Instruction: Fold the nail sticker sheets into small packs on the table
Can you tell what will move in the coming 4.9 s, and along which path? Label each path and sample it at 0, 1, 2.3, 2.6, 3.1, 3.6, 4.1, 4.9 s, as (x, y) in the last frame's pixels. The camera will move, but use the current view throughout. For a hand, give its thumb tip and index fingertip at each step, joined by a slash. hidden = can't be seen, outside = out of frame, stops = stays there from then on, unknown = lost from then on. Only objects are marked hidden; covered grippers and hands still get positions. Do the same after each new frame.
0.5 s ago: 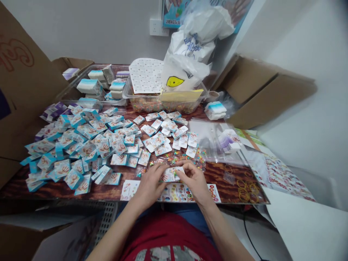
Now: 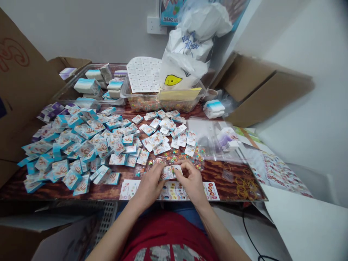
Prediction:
left hand: (161, 179)/(168, 165) (161, 180)/(169, 166) (173, 177)/(171, 168) (173, 178)/(168, 167) (174, 182)/(168, 170) (171, 177)/(170, 168) stops
right hand: (176, 169)/(181, 175) (173, 171)/(174, 173) (174, 170)/(176, 172) (177, 169)/(174, 163) (175, 167)/(176, 171) (179, 171)/(180, 172) (176, 174)/(172, 169) (173, 172)/(172, 173)

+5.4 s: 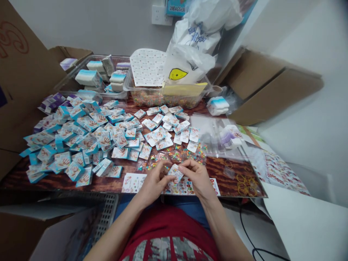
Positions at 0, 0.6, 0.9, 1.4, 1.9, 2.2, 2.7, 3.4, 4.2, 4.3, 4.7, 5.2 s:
small white and blue nail sticker box: (175, 174) (170, 177) (127, 140) hidden hidden hidden hidden hidden hidden hidden hidden hidden
colorful nail sticker sheet: (172, 187) (172, 187) (172, 187) (172, 187) (172, 187) (172, 187) (172, 187) (172, 187) (170, 185) (169, 184) (167, 180) (167, 179)
bunch of empty white sticker boxes: (169, 126) (169, 126) (169, 126) (169, 126) (161, 128) (162, 125) (169, 129) (167, 134) (171, 136) stops
left hand: (176, 176)/(172, 167) (170, 174)/(174, 168) (124, 140)/(122, 130) (114, 147)/(100, 134) (142, 174)/(146, 164) (144, 172)/(147, 164) (146, 172)/(149, 163) (147, 174)/(149, 167) (162, 185)/(166, 175) (162, 181)/(166, 175) (159, 174)/(162, 175) (155, 175)/(159, 172)
right hand: (178, 167)/(181, 170) (175, 170)/(174, 170) (179, 171)/(177, 171) (181, 160)/(179, 162) (151, 117)/(151, 115) (144, 115)/(147, 113) (168, 107)/(169, 107) (175, 128)/(173, 126) (179, 176)/(181, 179) (178, 176)/(177, 177) (171, 177)/(179, 181) (174, 172)/(177, 178)

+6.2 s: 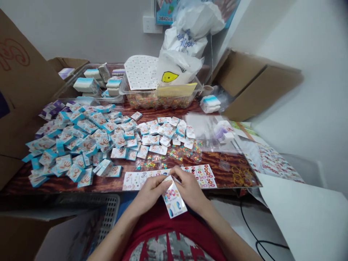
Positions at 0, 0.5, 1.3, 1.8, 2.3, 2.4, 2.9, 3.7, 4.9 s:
small white and blue nail sticker box: hidden hidden hidden hidden (142, 157) (148, 162) (157, 165) (159, 170) (167, 176)
colorful nail sticker sheet: (173, 199) (165, 180) (162, 169) (167, 169) (166, 161) (168, 159) (167, 162) hidden hidden
left hand: (171, 182)/(174, 188) (163, 177)/(167, 181) (163, 172)/(164, 177) (151, 142)/(159, 136) (147, 152)/(145, 155) (149, 156)/(148, 158) (153, 159)/(155, 163) (156, 165)/(158, 168) (169, 176)/(167, 166)
right hand: (172, 178)/(172, 182) (164, 172)/(166, 181) (161, 170)/(164, 168) (168, 167)/(173, 167) (169, 161)/(173, 162) (170, 160)/(175, 161) (164, 162)/(171, 164) (167, 167)/(171, 170) (171, 166)/(173, 171)

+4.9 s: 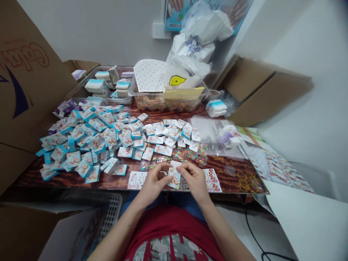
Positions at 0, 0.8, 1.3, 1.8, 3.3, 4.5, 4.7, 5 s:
small white and blue nail sticker box: (174, 176) (176, 180) (174, 182) (134, 136) (114, 125) stops
colorful nail sticker sheet: (174, 185) (174, 185) (174, 185) (174, 185) (173, 189) (167, 184) (161, 182) (146, 179)
left hand: (175, 176)/(173, 167) (175, 178)/(173, 166) (172, 179)/(177, 174) (131, 137)/(133, 128) (164, 180)/(169, 190) (163, 173)/(167, 177) (165, 179)/(169, 184) (151, 175)/(153, 179)
right hand: (178, 166)/(179, 172) (176, 165)/(180, 169) (177, 174)/(176, 175) (178, 171)/(175, 169) (182, 179)/(175, 183) (165, 182)/(170, 188) (160, 174)/(163, 184) (157, 166)/(155, 167)

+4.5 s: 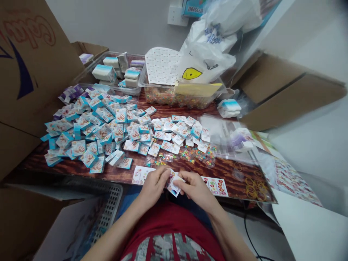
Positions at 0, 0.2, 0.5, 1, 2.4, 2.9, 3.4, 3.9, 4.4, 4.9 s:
small white and blue nail sticker box: (170, 147) (170, 147) (170, 147) (170, 147) (175, 147) (173, 142) (177, 169) (175, 175) (179, 171) (182, 167)
colorful nail sticker sheet: (174, 183) (168, 180) (152, 175) (155, 172) (187, 169) (195, 157) (185, 165) hidden hidden hidden
small packet of colorful beads: (160, 162) (160, 162) (160, 162) hidden (199, 168) (208, 157) (194, 166) hidden hidden hidden
left hand: (170, 171)/(174, 176) (173, 178)/(176, 183) (158, 172)/(159, 176) (161, 171)/(161, 176) (171, 153)/(177, 149) (169, 147)/(174, 143) (175, 166)/(180, 165) (175, 171)/(179, 171) (177, 172)/(180, 171) (180, 167)/(180, 153)
right hand: (172, 180)/(177, 187) (168, 173)/(170, 182) (163, 163)/(161, 164) (175, 159)/(175, 162) (191, 165)/(193, 169) (202, 155)/(201, 158) (186, 160)/(189, 165) (183, 169)/(183, 172) (183, 167)/(184, 174) (188, 164)/(189, 159)

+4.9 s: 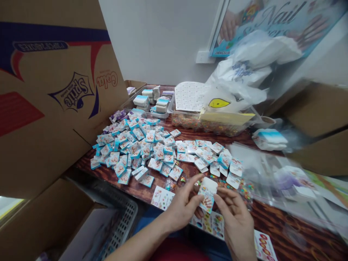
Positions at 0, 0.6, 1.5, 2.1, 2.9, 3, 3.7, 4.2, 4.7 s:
small white and blue nail sticker box: (207, 197) (201, 203) (174, 159) (162, 152) stops
colorful nail sticker sheet: (202, 219) (202, 219) (202, 219) (201, 215) (206, 202) (208, 195) (207, 226) (200, 203) (202, 206)
left hand: (204, 196)/(205, 180) (201, 198)/(198, 185) (174, 161)/(175, 152) (196, 208)/(200, 205) (199, 194)/(200, 187) (201, 196)/(203, 180) (213, 205)/(216, 203) (198, 190)/(196, 185) (198, 192)/(200, 193)
right hand: (214, 195)/(216, 190) (207, 192)/(204, 194) (207, 201)/(203, 202) (202, 209)/(206, 210) (219, 201)/(222, 213) (226, 200)/(225, 211) (213, 204)/(209, 208) (206, 209)/(203, 201) (205, 204)/(208, 213)

